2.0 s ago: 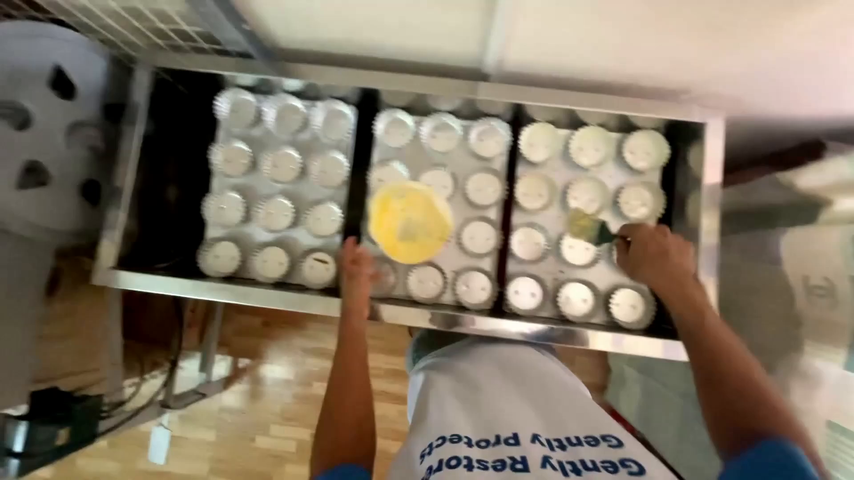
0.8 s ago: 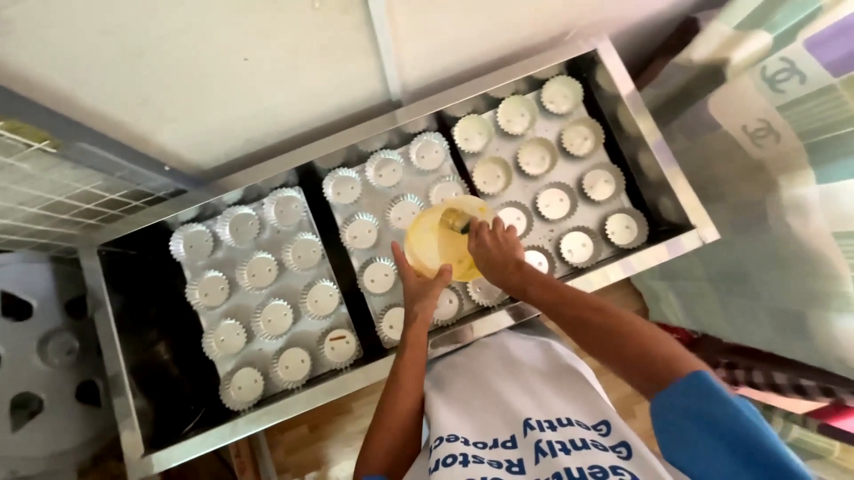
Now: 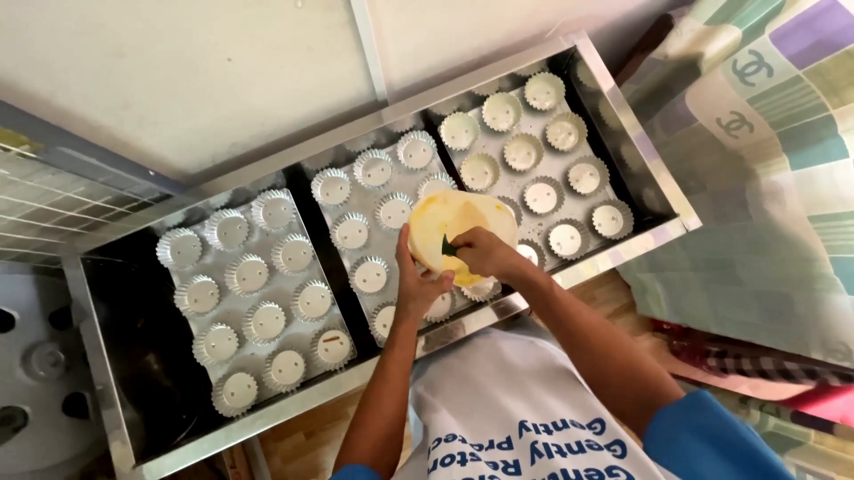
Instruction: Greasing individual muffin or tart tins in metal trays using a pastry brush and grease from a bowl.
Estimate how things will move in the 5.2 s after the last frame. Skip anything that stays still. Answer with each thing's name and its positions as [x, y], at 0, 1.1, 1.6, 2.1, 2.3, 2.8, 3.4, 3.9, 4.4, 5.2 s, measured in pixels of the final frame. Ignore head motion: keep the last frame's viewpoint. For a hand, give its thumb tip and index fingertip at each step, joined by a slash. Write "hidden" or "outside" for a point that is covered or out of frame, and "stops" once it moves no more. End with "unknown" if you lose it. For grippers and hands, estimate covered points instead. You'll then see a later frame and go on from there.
plastic bowl of yellow grease: [460, 232] [359, 298] [360, 303] [395, 291] stops
green-handled pastry brush: [448, 247] [511, 209] [504, 211] [493, 217] [496, 212] [501, 219] [509, 206] [494, 214] [504, 212] [504, 203]
left hand: [460, 276]/[407, 227] [353, 333]/[314, 326] [359, 329]/[313, 331] [406, 324]/[360, 335] [407, 330]/[361, 338] [395, 333]/[350, 321] [390, 345]/[347, 324] [385, 339]/[343, 317] [385, 340]/[344, 317] [390, 322]/[349, 296]
right hand: [462, 250]/[451, 252] [525, 215]/[530, 219] [519, 209]/[523, 208] [514, 223]/[520, 226] [505, 202]/[510, 204] [519, 209]/[524, 211] [528, 207]/[533, 205] [503, 202]/[510, 204] [523, 203]/[529, 204] [515, 203]/[522, 203]

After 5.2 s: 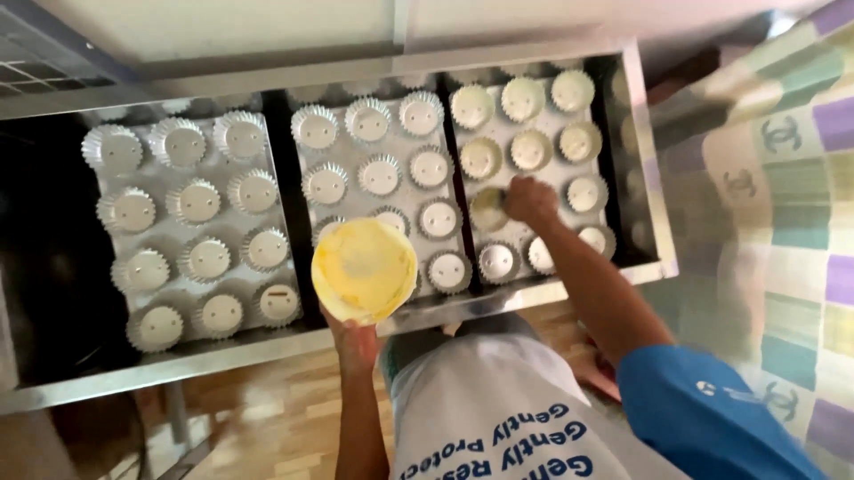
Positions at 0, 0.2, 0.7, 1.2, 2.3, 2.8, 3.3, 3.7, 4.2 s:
plastic bowl of yellow grease: [364, 271] [372, 270] [442, 230] [477, 218] [397, 269] [389, 266] stops
green-handled pastry brush: [502, 200] [485, 212] [472, 225] [473, 244] [548, 195] [541, 193] [543, 200] [530, 204] [553, 198]
left hand: [356, 313]/[314, 266] [359, 305]/[314, 267] [450, 279]/[382, 235] [483, 266]/[419, 214] [380, 315]/[329, 282] [378, 315]/[326, 285] [377, 319]/[323, 286] stops
right hand: [513, 204]/[519, 205] [494, 225]/[496, 224] [493, 239]/[494, 243] [489, 260]/[494, 262] [565, 193]/[568, 200] [557, 194]/[560, 196] [562, 203]/[567, 208] [545, 207]/[551, 210] [569, 203]/[574, 206]

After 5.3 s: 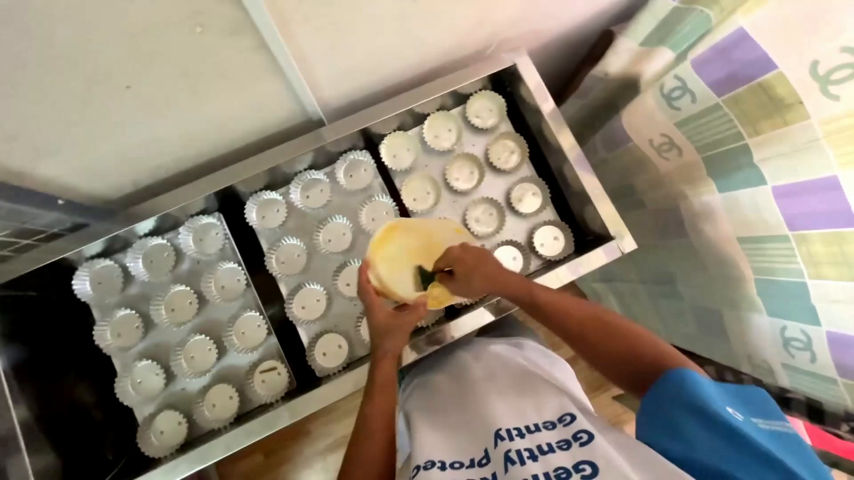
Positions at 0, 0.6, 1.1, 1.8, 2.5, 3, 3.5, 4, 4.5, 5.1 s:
plastic bowl of yellow grease: [418, 260] [373, 302] [381, 305] [389, 313] [380, 310] [380, 306] [382, 310] [384, 309] [386, 299] [396, 301]
green-handled pastry brush: [427, 276] [525, 196] [518, 191] [534, 197] [529, 202] [544, 200] [518, 200] [527, 196] [549, 236] [545, 229]
left hand: [427, 302]/[360, 265] [376, 345]/[320, 339] [394, 352]/[342, 357] [394, 357]/[346, 347] [379, 354]/[335, 340] [378, 354]/[337, 346] [386, 355]/[337, 344] [392, 355]/[342, 344] [387, 348]/[343, 335] [411, 341]/[350, 330]
right hand: [437, 278]/[434, 277] [542, 201]/[546, 203] [529, 185]/[535, 187] [551, 170]/[553, 175] [544, 202]/[547, 207] [558, 204]/[566, 206] [527, 191]/[534, 193] [540, 181]/[543, 188] [562, 239]/[569, 243] [553, 226]/[561, 228]

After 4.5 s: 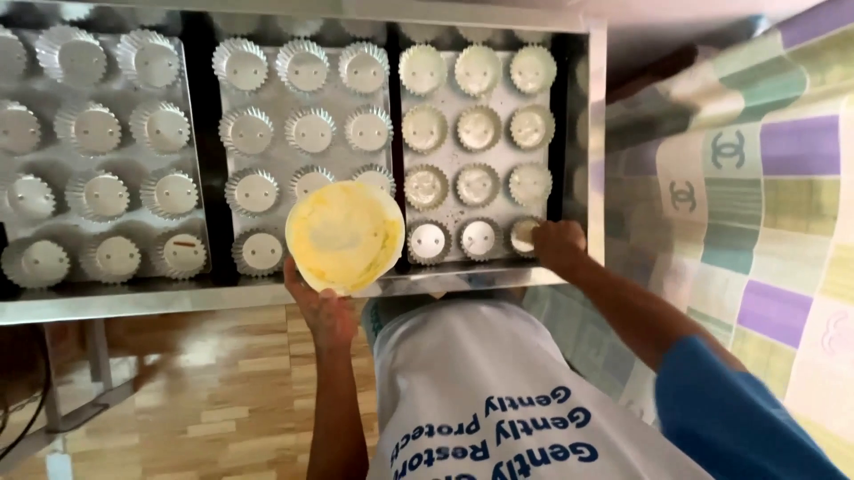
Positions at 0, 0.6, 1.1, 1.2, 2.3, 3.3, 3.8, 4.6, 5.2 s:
plastic bowl of yellow grease: [344, 237] [354, 242] [440, 223] [433, 222] [365, 244] [364, 242] [380, 235] [337, 226] [334, 244]
green-handled pastry brush: [532, 236] [535, 230] [460, 244] [489, 234] [542, 233] [543, 238] [533, 236] [486, 231] [463, 240]
left hand: [325, 291]/[282, 256] [354, 291]/[293, 252] [434, 259]/[377, 205] [421, 255]/[365, 208] [352, 295]/[300, 246] [352, 290]/[298, 243] [373, 281]/[313, 243] [344, 271]/[266, 249] [343, 291]/[265, 267]
right hand: [543, 245]/[548, 251] [545, 232]/[550, 236] [482, 247]/[482, 248] [509, 241]/[508, 239] [551, 234]/[553, 236] [557, 235]/[555, 242] [536, 247]/[541, 249] [505, 237]/[509, 241] [484, 253]/[489, 251]

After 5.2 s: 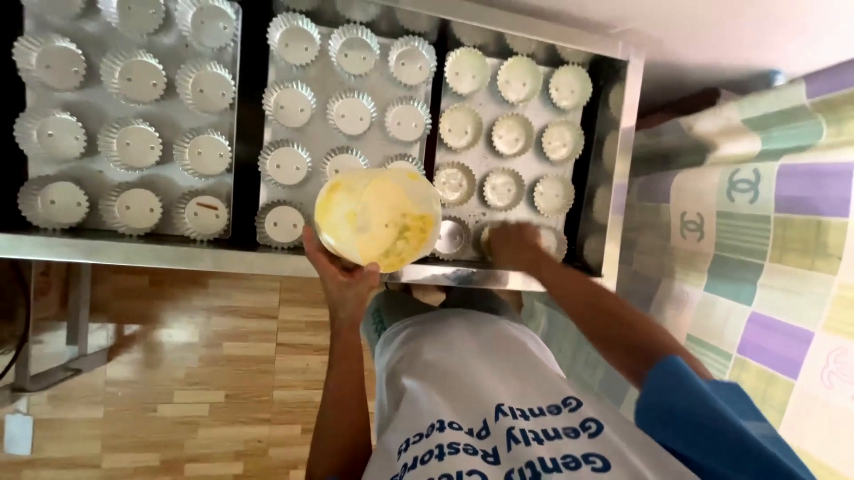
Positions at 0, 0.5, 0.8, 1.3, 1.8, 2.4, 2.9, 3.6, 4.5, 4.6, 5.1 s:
plastic bowl of yellow grease: [378, 219] [376, 217] [379, 208] [379, 204] [359, 198] [375, 189] [356, 164] [298, 174] [293, 164] [297, 163] [311, 165]
green-handled pastry brush: [488, 240] [505, 243] [512, 239] [501, 238] [513, 248] [470, 234] [459, 217] [437, 244] [450, 244] [443, 240] [452, 236]
left hand: [383, 264]/[305, 232] [380, 261]/[302, 232] [375, 255]/[303, 238] [366, 250]/[303, 228] [337, 236]/[290, 186] [367, 231]/[323, 163] [346, 212]/[294, 140] [299, 211]/[236, 158] [290, 203]/[229, 154] [293, 203]/[233, 154] [299, 210]/[242, 158]
right hand: [508, 254]/[512, 254] [515, 243]/[523, 245] [519, 243]/[527, 245] [515, 241]/[517, 246] [520, 254]/[519, 260] [481, 253]/[484, 258] [470, 236]/[469, 239] [458, 254]/[461, 258] [465, 246]/[475, 244] [454, 244]/[461, 248] [471, 244]/[473, 250]

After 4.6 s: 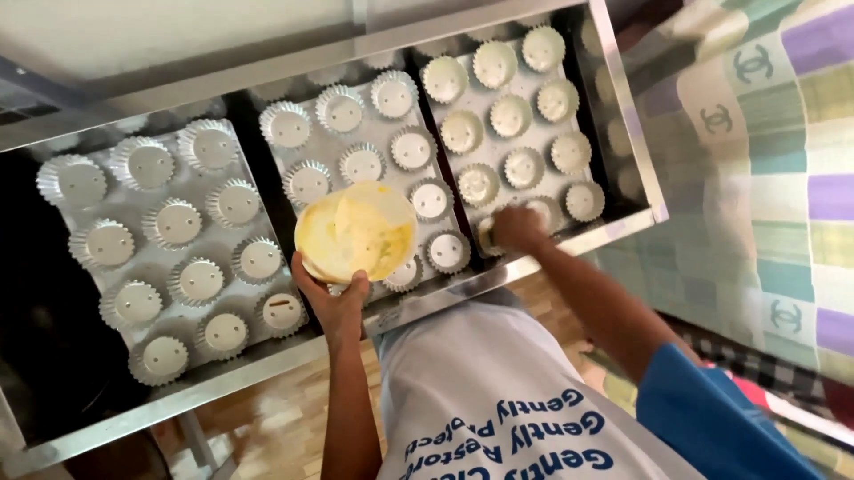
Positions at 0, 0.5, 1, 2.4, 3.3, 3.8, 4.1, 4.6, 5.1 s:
plastic bowl of yellow grease: [355, 233] [363, 228] [355, 235] [356, 240] [374, 225] [375, 226] [383, 222] [393, 216] [393, 213]
green-handled pastry brush: [492, 235] [498, 227] [501, 220] [472, 189] [536, 171] [523, 168] [563, 209] [542, 223] [559, 201]
left hand: [369, 269]/[299, 252] [373, 272]/[305, 250] [369, 275]/[296, 260] [365, 276]/[295, 263] [380, 265]/[307, 246] [382, 266]/[312, 254] [388, 259]/[320, 246] [396, 253]/[327, 235] [397, 254]/[329, 238]
right hand: [504, 233]/[511, 234] [520, 226]/[523, 231] [512, 214]/[518, 213] [495, 198]/[496, 202] [547, 184]/[547, 188] [540, 171]/[541, 175] [584, 212]/[586, 213] [563, 228]/[562, 233] [572, 207]/[572, 208]

